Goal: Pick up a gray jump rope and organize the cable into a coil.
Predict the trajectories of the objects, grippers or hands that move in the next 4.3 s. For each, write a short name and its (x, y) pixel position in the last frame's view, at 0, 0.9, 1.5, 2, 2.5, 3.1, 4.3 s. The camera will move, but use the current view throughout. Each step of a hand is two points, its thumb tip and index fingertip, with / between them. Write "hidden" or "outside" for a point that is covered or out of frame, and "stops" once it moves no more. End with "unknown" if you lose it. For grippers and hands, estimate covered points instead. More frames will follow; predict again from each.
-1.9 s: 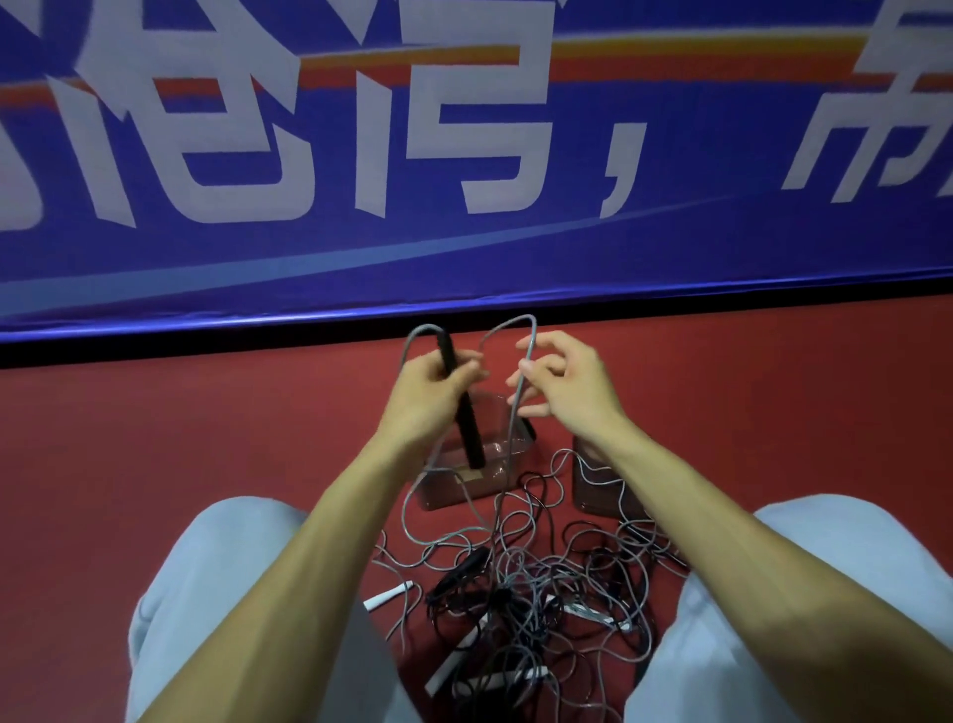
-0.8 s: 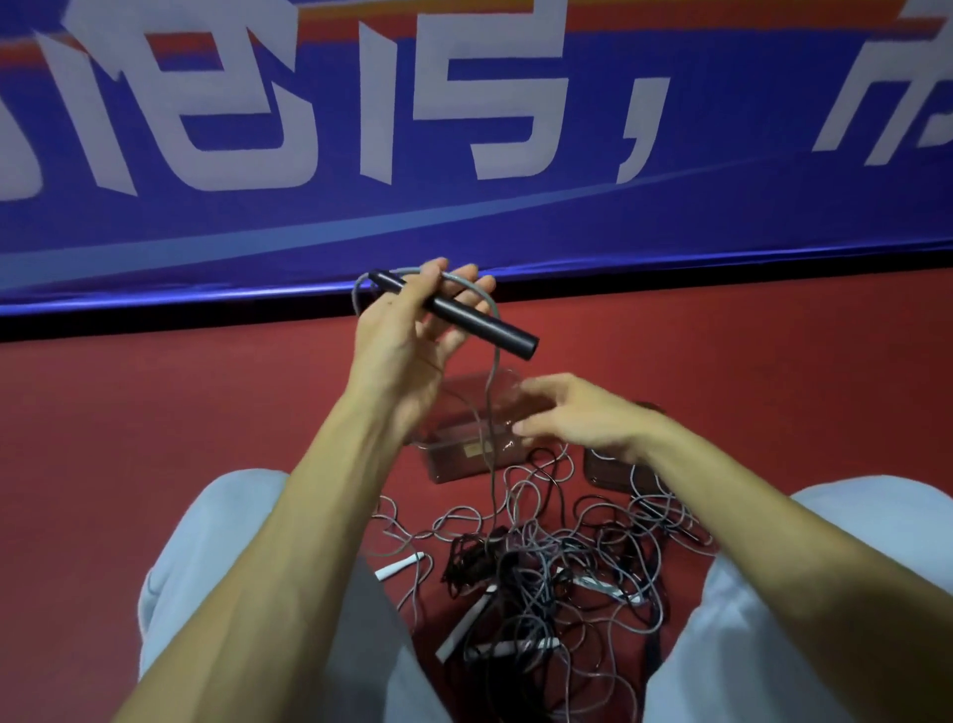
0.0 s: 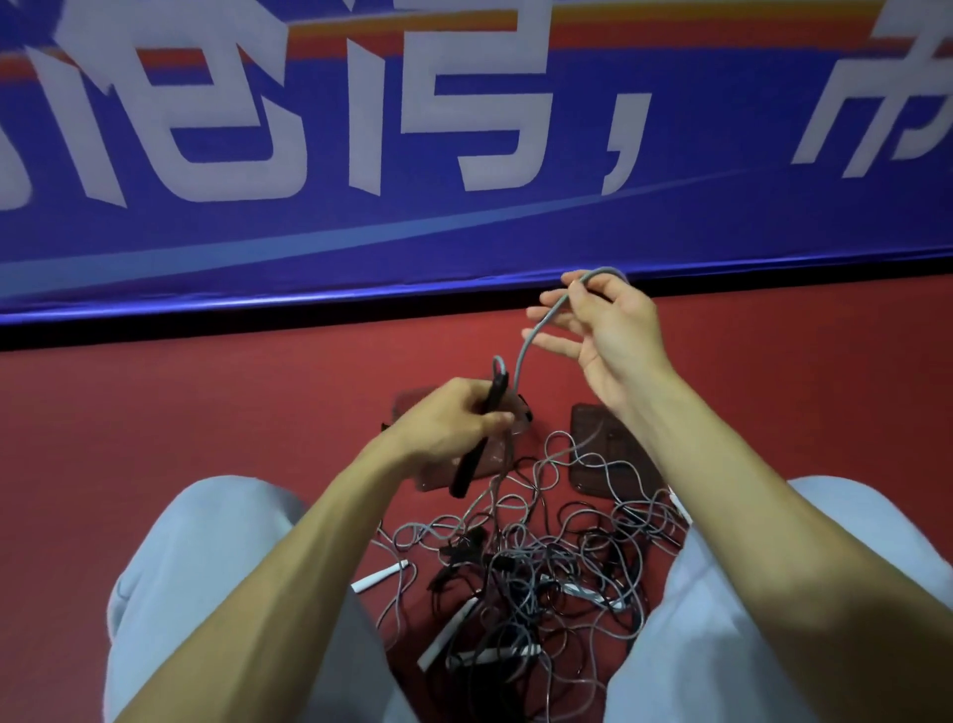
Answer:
gray jump rope with black handles: (482, 425) (416, 326) (479, 410) (446, 350) (393, 323) (488, 447) (417, 348)
left hand: (512, 417)/(522, 421) (388, 288)/(405, 287) (504, 390)/(513, 392) (442, 308)/(442, 308) (363, 285)/(365, 288) (519, 434)/(520, 437) (386, 299)/(406, 303)
right hand: (571, 284)/(562, 284) (463, 407)/(457, 411) (562, 285)/(555, 286) (512, 326)/(497, 332) (473, 386)/(457, 391) (529, 285)/(518, 282) (491, 350)/(486, 358)

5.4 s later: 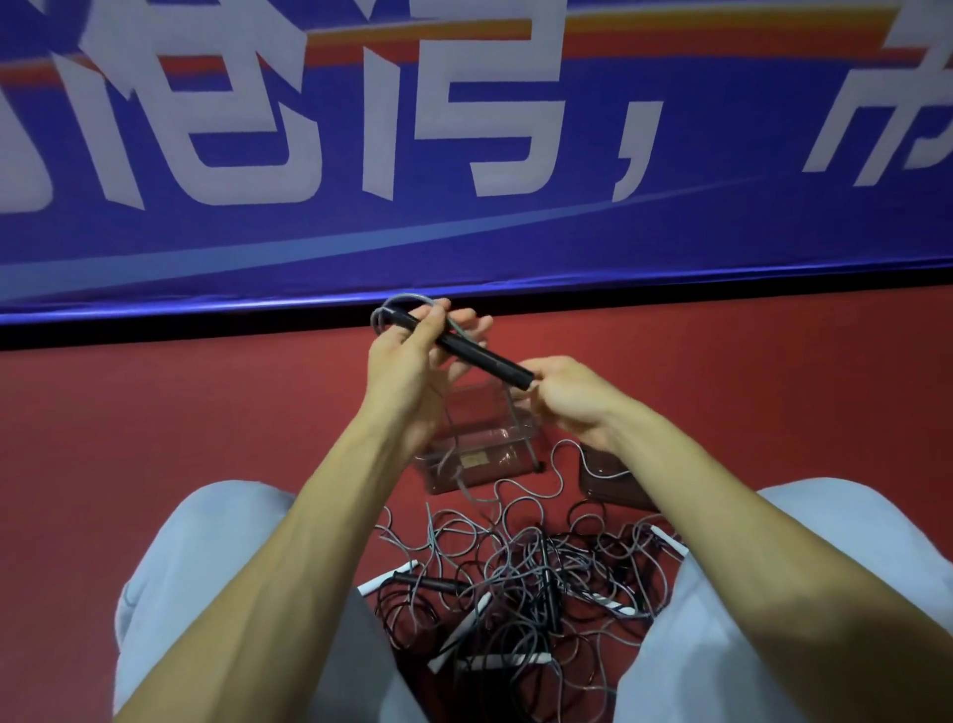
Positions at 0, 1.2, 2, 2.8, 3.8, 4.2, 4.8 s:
gray jump rope with black handles: (462, 349) (487, 384) (506, 388) (455, 312) (473, 361) (554, 412) (449, 329)
left hand: (445, 308)/(450, 308) (495, 390)/(480, 400) (513, 405)/(504, 404) (475, 327)/(465, 356) (487, 371)/(454, 391) (553, 409)/(532, 431) (419, 340)/(449, 360)
right hand: (534, 410)/(493, 389) (552, 336)/(546, 368) (521, 342)/(546, 368) (499, 375)/(521, 403) (536, 367)/(525, 369) (542, 344)/(595, 349) (496, 405)/(474, 396)

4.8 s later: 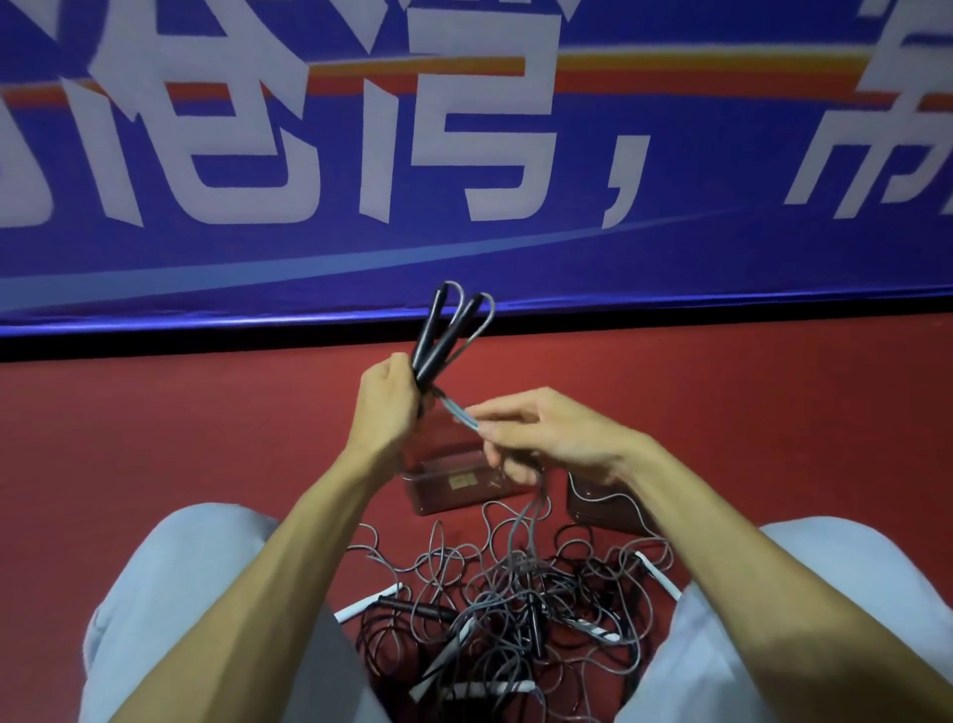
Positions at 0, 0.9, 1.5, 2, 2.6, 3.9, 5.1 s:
gray jump rope with black handles: (435, 355) (513, 447) (519, 444) (466, 349) (478, 445) (467, 395) (510, 468)
left hand: (405, 364)/(434, 384) (495, 417)/(462, 443) (513, 468)/(517, 427) (460, 366)/(478, 350) (487, 469)/(477, 445) (472, 395)/(478, 352) (528, 477)/(520, 483)
right hand: (478, 430)/(457, 420) (514, 402)/(515, 405) (534, 407)/(539, 414) (510, 413)/(503, 423) (535, 429)/(493, 428) (519, 455)/(525, 453) (510, 426)/(540, 397)

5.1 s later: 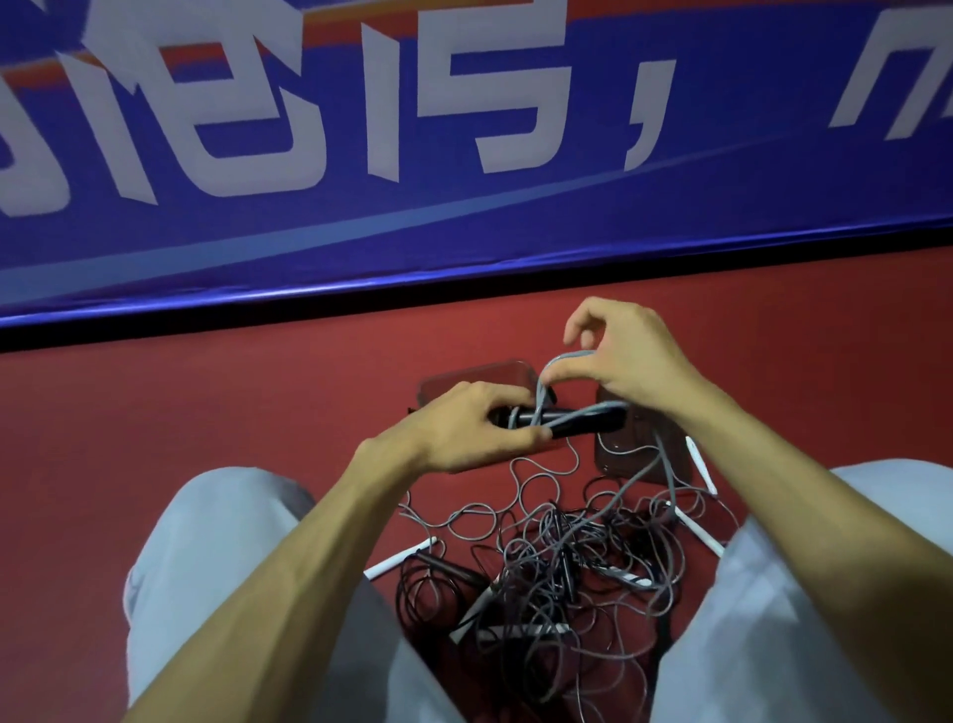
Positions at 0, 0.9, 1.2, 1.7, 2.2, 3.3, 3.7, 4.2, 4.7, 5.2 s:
gray jump rope with black handles: (536, 419) (464, 339) (494, 353) (524, 420) (495, 339) (536, 446) (545, 414) (504, 367) (476, 359) (501, 410)
left hand: (555, 427)/(547, 433) (462, 330)/(469, 337) (493, 363)/(493, 356) (536, 446)/(516, 425) (497, 319)/(519, 309) (539, 483)/(536, 438) (566, 440)/(551, 418) (502, 359)/(517, 349) (482, 348)/(485, 344) (510, 429)/(509, 418)
right hand: (534, 376)/(565, 346) (548, 399)/(541, 392) (569, 371)/(522, 364) (528, 385)/(549, 353) (551, 303)/(532, 332) (524, 406)/(524, 393) (536, 377)/(553, 372) (551, 337)/(544, 351) (559, 404)/(569, 391) (533, 409)/(516, 406)

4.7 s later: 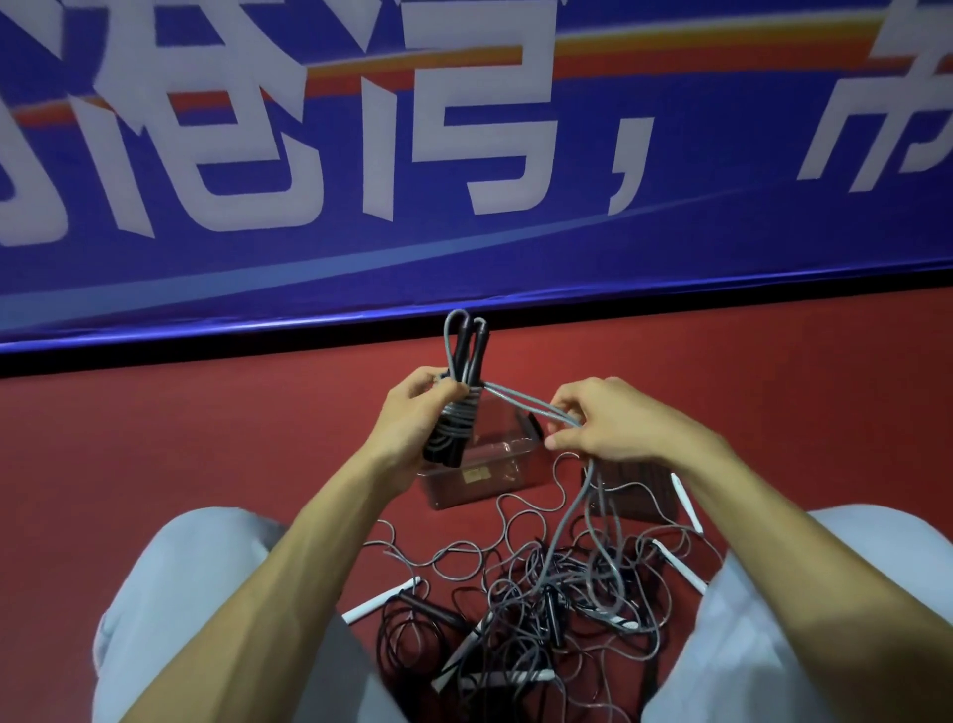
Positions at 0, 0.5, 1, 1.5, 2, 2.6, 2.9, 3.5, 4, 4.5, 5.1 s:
gray jump rope with black handles: (460, 400) (484, 451) (519, 478) (498, 424) (451, 398) (502, 469) (508, 481) (506, 480) (507, 485) (457, 416) (457, 414)
left hand: (466, 389)/(469, 385) (492, 469)/(492, 458) (530, 512)/(540, 479) (494, 404)/(513, 410) (447, 379)/(474, 378) (508, 491)/(518, 471) (517, 497)/(532, 492) (506, 490)/(534, 476) (544, 501)/(524, 495) (463, 386)/(481, 385) (466, 412)/(463, 393)
right hand: (540, 445)/(550, 432) (515, 451)/(498, 447) (504, 462)/(549, 442) (536, 362)/(541, 390) (531, 447)/(539, 454) (520, 446)/(516, 450) (513, 452)/(525, 439) (543, 466)/(559, 453) (511, 431)/(532, 448) (529, 457)/(548, 464) (522, 470)/(531, 472)

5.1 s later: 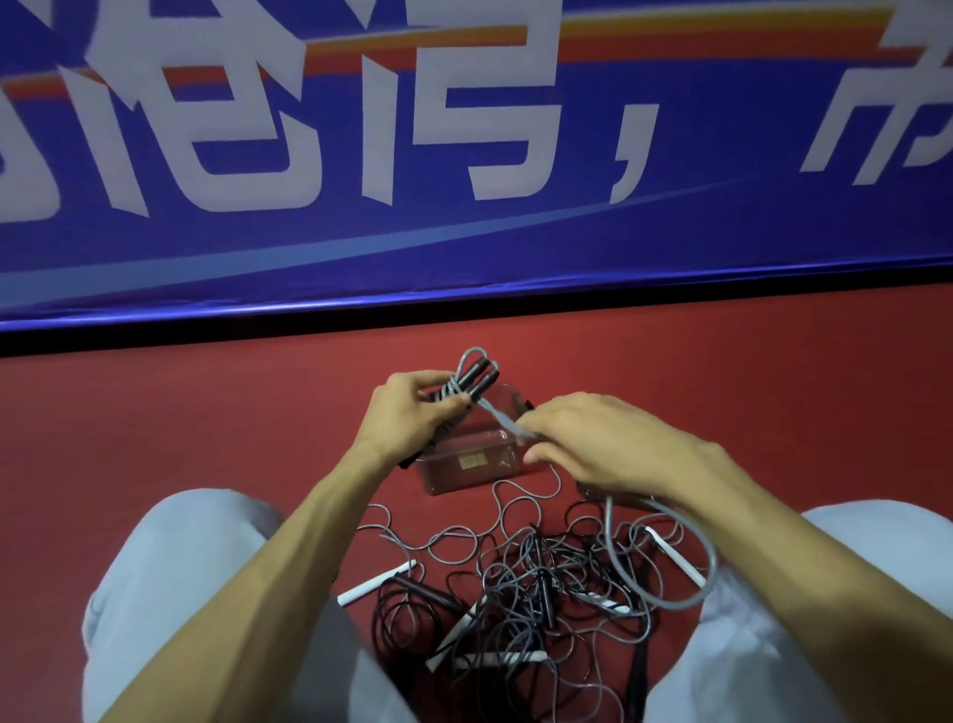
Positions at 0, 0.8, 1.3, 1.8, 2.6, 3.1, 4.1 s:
gray jump rope with black handles: (457, 398) (513, 455) (476, 414) (459, 419) (512, 453) (489, 423) (478, 421)
left hand: (466, 396)/(463, 377) (547, 468)/(542, 468) (481, 371)/(505, 381) (477, 387)/(468, 395) (553, 469)/(524, 474) (511, 400)/(510, 351) (501, 430)/(512, 406)
right hand: (521, 454)/(530, 456) (523, 412)/(517, 417) (514, 413)/(523, 423) (527, 428)/(545, 443) (515, 415)/(525, 408) (549, 404)/(525, 399) (505, 443)/(500, 426)

